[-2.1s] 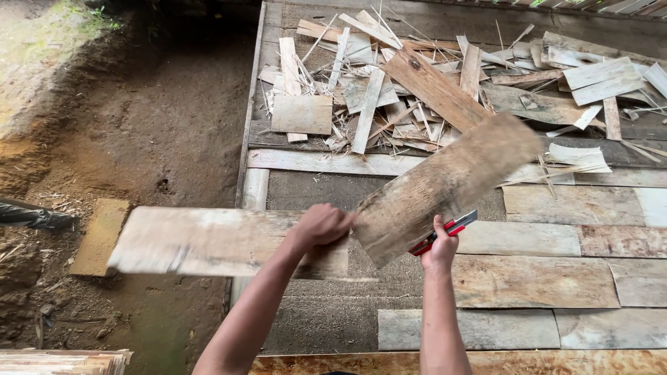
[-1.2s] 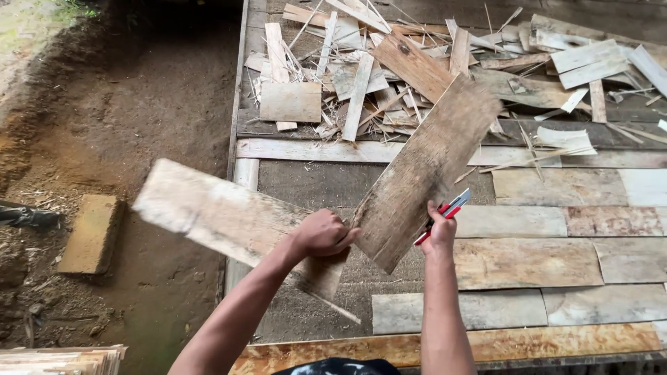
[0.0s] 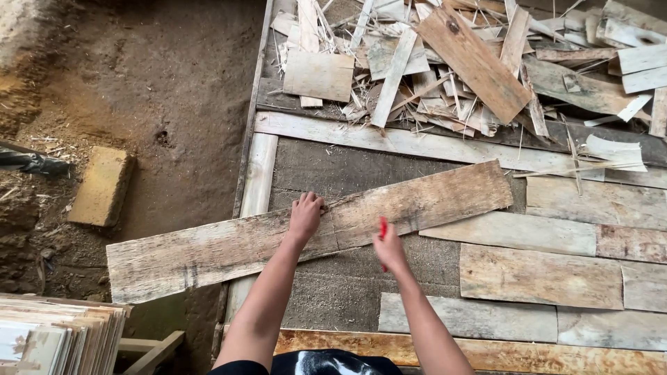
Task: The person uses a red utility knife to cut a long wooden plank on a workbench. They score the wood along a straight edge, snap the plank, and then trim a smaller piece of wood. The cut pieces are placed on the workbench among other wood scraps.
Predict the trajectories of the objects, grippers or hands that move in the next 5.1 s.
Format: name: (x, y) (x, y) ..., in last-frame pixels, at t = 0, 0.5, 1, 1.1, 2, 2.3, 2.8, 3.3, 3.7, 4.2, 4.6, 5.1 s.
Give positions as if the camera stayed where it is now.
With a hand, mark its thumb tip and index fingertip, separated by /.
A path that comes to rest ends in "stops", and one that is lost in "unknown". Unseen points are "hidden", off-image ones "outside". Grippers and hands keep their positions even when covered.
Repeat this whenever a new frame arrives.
red utility knife: (384, 233) (337, 216) (332, 218) (330, 218) (377, 240) (369, 224) (349, 217) (345, 223) (334, 229) stops
long pale weathered plank piece: (221, 253) (213, 253) (213, 253) (213, 253) (213, 253) (215, 253) (200, 276) (216, 278) (214, 280) (214, 280) (213, 279) (209, 273)
left hand: (323, 214)/(320, 209) (328, 234)/(324, 210) (327, 234)/(322, 208) (325, 234)/(321, 208) (321, 231)/(313, 210) (319, 232)/(317, 215) (325, 231)/(322, 229) (320, 229)/(315, 221) stops
right hand: (372, 238)/(378, 236) (331, 230)/(338, 229) (329, 233)/(334, 229) (329, 234)/(333, 230) (369, 252)/(369, 256) (357, 233)/(368, 215) (337, 232)/(347, 208) (338, 232)/(343, 230) (331, 241)/(334, 244) (332, 242)/(334, 242) (329, 242)/(332, 242) (330, 246)/(333, 247)

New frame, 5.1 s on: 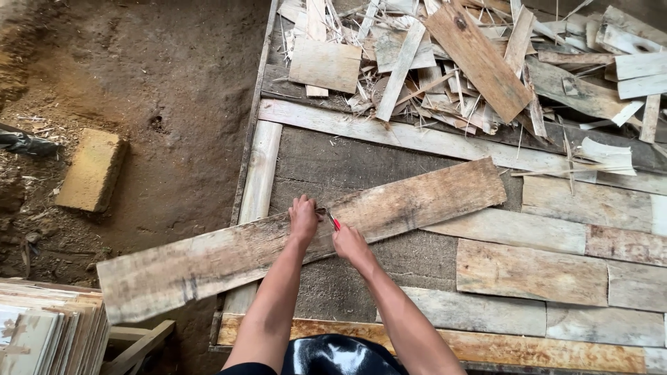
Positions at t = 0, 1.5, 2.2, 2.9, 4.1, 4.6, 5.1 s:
red utility knife: (335, 222) (336, 224) (359, 226) (461, 161) (422, 249) (422, 249) (391, 270)
long pale weathered plank piece: (212, 262) (211, 257) (204, 243) (380, 40) (400, 53) stops
brown weathered plank piece: (418, 203) (418, 203) (418, 203) (418, 203) (428, 209) (435, 201) (414, 218)
left hand: (324, 222)/(316, 215) (324, 224)/(317, 217) (335, 210)/(333, 206) (349, 205)/(350, 191) (343, 224)/(336, 207) (320, 214)/(323, 212) (335, 228)/(327, 212)
right hand: (334, 238)/(336, 240) (334, 239)/(336, 247) (331, 238)/(344, 234) (444, 151)/(447, 156) (407, 237)/(413, 239) (404, 240)/(413, 237) (371, 259)/(382, 259)

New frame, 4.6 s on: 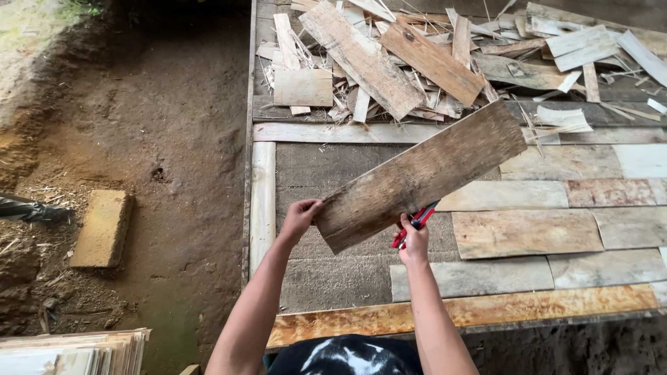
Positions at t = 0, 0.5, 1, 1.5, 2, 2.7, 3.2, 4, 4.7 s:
red utility knife: (418, 221) (394, 240) (495, 270) (490, 256) (478, 244) (473, 244) (473, 240) stops
brown weathered plank piece: (420, 176) (404, 194) (377, 250) (379, 240) (372, 241) stops
left hand: (322, 203)/(324, 201) (337, 212)/(328, 202) (314, 233)/(312, 233) (335, 252)/(330, 223) (341, 271)/(341, 233) (342, 270)/(342, 232) (343, 264)/(341, 232) (357, 245)/(332, 230) (357, 244)/(333, 229)
right hand: (401, 216)/(408, 213) (374, 233)/(384, 233) (482, 252)/(487, 255) (469, 252)/(476, 251) (461, 246)/(466, 243) (461, 252)/(461, 247) (464, 247)/(464, 244) (462, 250)/(464, 231) (462, 250)/(465, 229)

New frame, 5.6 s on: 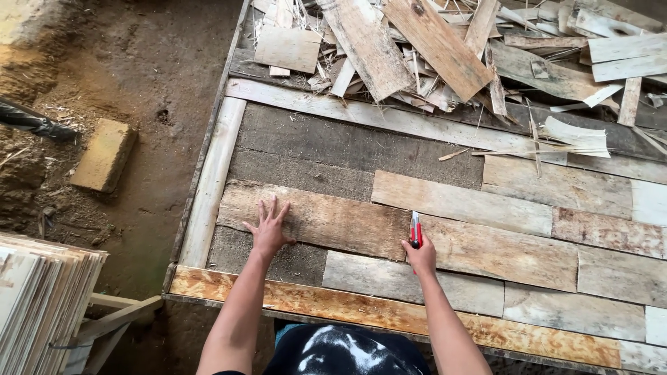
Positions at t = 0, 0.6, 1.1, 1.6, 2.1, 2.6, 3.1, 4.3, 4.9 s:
red utility knife: (415, 231) (415, 231) (416, 233) (418, 233) (419, 235) (419, 234) (424, 233) (415, 257) (424, 265)
left hand: (296, 245)/(290, 205) (294, 242)/(292, 207) (295, 241)/(291, 206) (294, 242)/(291, 207) (294, 244)/(290, 209) (295, 243)/(290, 210) (289, 217)/(286, 204) (283, 225)/(291, 210) unknown
right hand: (402, 243)/(410, 239) (403, 242)/(409, 238) (404, 242)/(409, 238) (404, 241)/(408, 239) (405, 241)/(409, 239) (405, 242)/(409, 239) (419, 230)/(416, 234) (407, 255)/(407, 255) (414, 263)/(414, 263)

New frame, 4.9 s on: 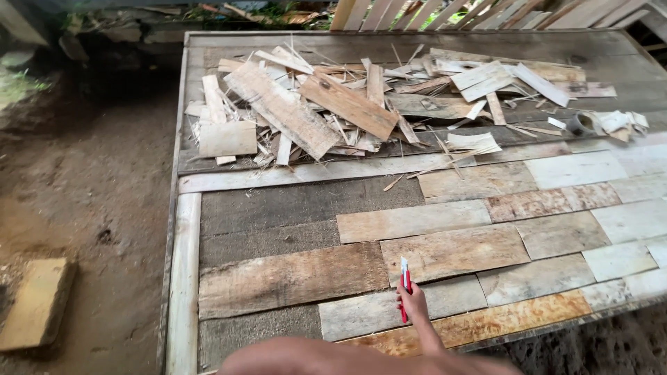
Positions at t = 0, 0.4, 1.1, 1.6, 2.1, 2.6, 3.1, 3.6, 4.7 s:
red utility knife: (405, 283) (427, 266) (436, 222) (408, 153) (397, 132) (427, 160) (449, 247) (439, 254) (455, 157)
orange plank with a knot: (349, 105) (349, 105) (349, 105) (349, 105) (351, 104) (379, 117) (379, 223) (366, 260) (365, 253)
right hand: (396, 284)/(397, 286) (420, 267)/(420, 269) (429, 223)/(428, 225) (400, 156)/(399, 155) (388, 128)/(392, 130) (419, 154)/(424, 156) (438, 240)/(442, 237) (427, 254)/(430, 256) (444, 160)/(454, 157)

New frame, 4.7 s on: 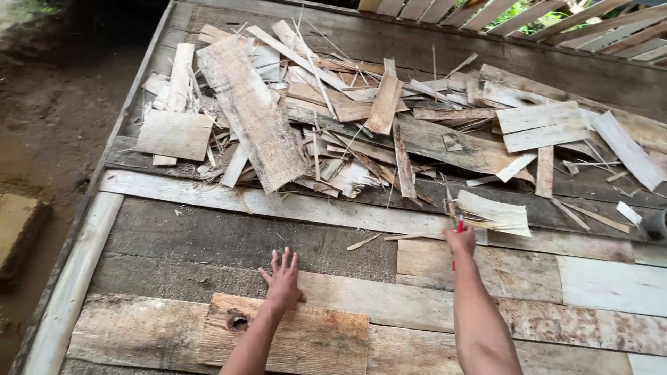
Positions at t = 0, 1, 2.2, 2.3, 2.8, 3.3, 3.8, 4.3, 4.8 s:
red utility knife: (459, 229) (369, 239) (305, 366) (282, 364) (203, 258) (197, 140) (191, 141) (195, 233) (215, 339)
small rectangular beige veneer piece: (174, 134) (174, 134) (174, 134) (174, 134) (174, 134) (174, 134) (154, 129) (161, 190) (164, 301)
curled white veneer scrap: (493, 214) (499, 194) stops
long thin wood stick: (427, 235) (453, 198) stops
left hand: (302, 296)/(296, 251) (304, 303)/(294, 258) (163, 356)/(168, 340) (142, 352)/(147, 335) (67, 287)/(73, 266) (71, 246)/(59, 233) (72, 246)/(58, 232) (59, 245)/(68, 237) (108, 297)/(108, 287)
right hand: (442, 229)/(458, 229) (365, 247)/(364, 241) (297, 360)/(293, 359) (272, 360)/(271, 361) (190, 259)/(190, 257) (183, 147)/(193, 154) (176, 144)/(188, 137) (173, 222)/(186, 223) (191, 323)/(210, 315)

